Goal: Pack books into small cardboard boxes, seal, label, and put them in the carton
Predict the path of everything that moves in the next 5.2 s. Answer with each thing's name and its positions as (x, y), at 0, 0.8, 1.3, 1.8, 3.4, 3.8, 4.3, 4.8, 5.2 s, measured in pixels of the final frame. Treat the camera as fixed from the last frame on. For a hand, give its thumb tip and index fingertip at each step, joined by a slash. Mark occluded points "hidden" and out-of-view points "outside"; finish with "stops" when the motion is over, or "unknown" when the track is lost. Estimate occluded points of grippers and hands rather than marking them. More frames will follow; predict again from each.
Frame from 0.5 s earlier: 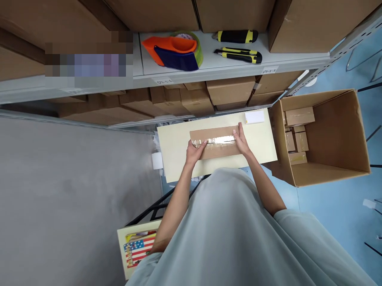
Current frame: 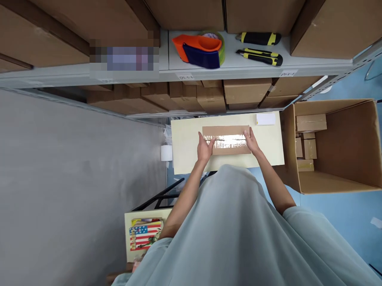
small cardboard box: (226, 141) (228, 140) (227, 139) (229, 131) (231, 142) stops
left hand: (214, 137)/(202, 131) (227, 137)/(212, 125) (212, 134)/(207, 130) (206, 139)/(211, 137) (215, 128)/(210, 125) (256, 119)/(257, 114) (253, 121)/(256, 116) (253, 122)/(255, 117) (256, 123)/(259, 118)
right hand: (245, 130)/(250, 124) (232, 134)/(248, 123) (241, 130)/(246, 129) (249, 141)/(252, 133) (255, 126)/(250, 133) (261, 124)/(260, 120) (257, 125)/(254, 124) (257, 124)/(254, 124) (263, 117)/(263, 117)

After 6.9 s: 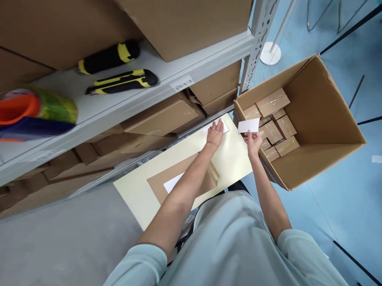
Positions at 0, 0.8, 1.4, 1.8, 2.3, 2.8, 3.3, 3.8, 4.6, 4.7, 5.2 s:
white adhesive label: (249, 126) (173, 190) (136, 227) (126, 231) (106, 259) (104, 255) (87, 258) (83, 263) (119, 248) (120, 244) (159, 221)
label backing paper: hidden hidden hidden hidden hidden (110, 264) (82, 250) (41, 246) hidden hidden hidden
left hand: (222, 133)/(225, 123) (149, 220)/(166, 208) (127, 268)/(140, 250) (112, 277)/(128, 262) (113, 273)/(126, 264) (100, 273)/(110, 268) (56, 266)/(62, 261) (37, 247)/(23, 243) (104, 258)/(114, 252) (109, 252)/(123, 243) (140, 235)/(154, 227)
right hand: (249, 128)/(249, 134) (191, 193)/(189, 191) (144, 248)/(160, 221) (135, 253)/(152, 226) outside/(116, 268) (109, 263)/(121, 255) (84, 269)/(104, 258) (66, 280)/(92, 268) (107, 246)/(132, 234) (116, 240)/(140, 229) (163, 211)/(176, 206)

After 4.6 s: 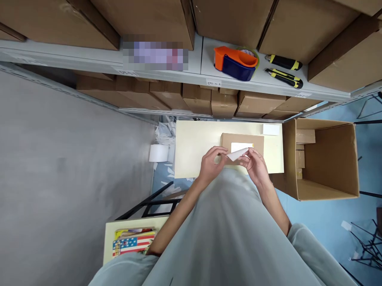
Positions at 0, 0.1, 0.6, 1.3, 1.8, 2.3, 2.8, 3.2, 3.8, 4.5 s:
white adhesive label: (238, 154) (238, 153) (254, 156) (252, 163) (251, 163) (249, 158) (243, 149) stops
left hand: (228, 155)/(226, 156) (233, 153)/(229, 156) (253, 154)/(246, 158) (248, 166)/(246, 167) (248, 166)/(244, 167) (250, 161)/(245, 167) (245, 153)/(242, 157) (243, 153)/(241, 156) (243, 152)/(241, 155) (246, 156)/(245, 145)
right hand: (252, 147)/(246, 152) (257, 146)/(250, 152) (259, 151)/(259, 155) (262, 161)/(263, 164) (259, 162)/(260, 166) (253, 152)/(253, 154) (245, 141)/(242, 143) (242, 141)/(241, 143) (242, 141)/(241, 142) (246, 156)/(244, 146)

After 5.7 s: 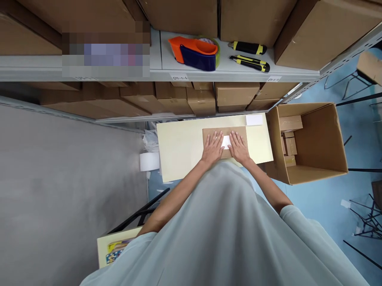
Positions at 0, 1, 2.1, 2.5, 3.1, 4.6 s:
small cardboard box: (225, 143) (225, 143) (224, 141) (218, 130) (213, 134) (211, 139)
white adhesive label: (225, 142) (225, 142) (224, 140) (217, 126) (212, 125) (211, 137)
left hand: (223, 147)/(222, 134) (219, 148)/(217, 135) (212, 154)/(205, 142) (202, 146)/(194, 133) (193, 145)/(191, 139) (192, 80)/(193, 60)
right hand: (229, 145)/(230, 134) (235, 144)/(234, 133) (241, 151)/(243, 141) (239, 143)/(239, 133) (233, 139)/(233, 140) (193, 65)/(196, 55)

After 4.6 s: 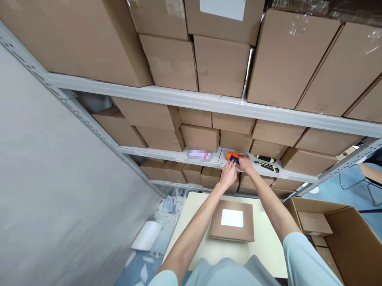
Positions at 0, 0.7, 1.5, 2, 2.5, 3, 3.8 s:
orange and blue tape dispenser: (237, 158) (249, 204) (251, 225) (247, 234) (249, 255) (276, 273) (277, 241)
left hand: (234, 171)/(237, 162) (243, 216)/(245, 210) (246, 215)/(247, 214) (242, 221)/(244, 222) (241, 238)/(242, 242) (235, 246)/(233, 249) (239, 240)/(237, 242)
right hand: (236, 163)/(238, 159) (245, 208)/(242, 208) (247, 235)/(249, 228) (244, 247)/(247, 239) (245, 271)/(249, 262) outside/(282, 282) (277, 250)/(280, 244)

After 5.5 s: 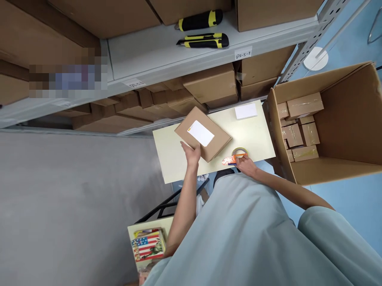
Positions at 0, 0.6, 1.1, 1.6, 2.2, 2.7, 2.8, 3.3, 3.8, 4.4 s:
small cardboard box: hidden (203, 133) (207, 133) (208, 141) (214, 145) (218, 145) (218, 146) (218, 147) (202, 150) (203, 153)
white adhesive label: hidden (201, 132) (204, 132) (207, 140) (214, 143) (217, 143) (218, 144) (218, 146) (201, 151) (202, 153)
orange and blue tape dispenser: (236, 157) (237, 159) (256, 136) (237, 151) (234, 169) (271, 158) (281, 150) (254, 134) (233, 160) (263, 160)
right hand: (238, 164)/(237, 162) (242, 163)/(240, 161) (255, 144)/(258, 139) (240, 155)/(238, 152) (240, 172)/(236, 169) (270, 165)/(272, 160) (277, 157)/(280, 151) (256, 140)/(256, 135) (240, 165)/(237, 163) (266, 164)/(264, 161)

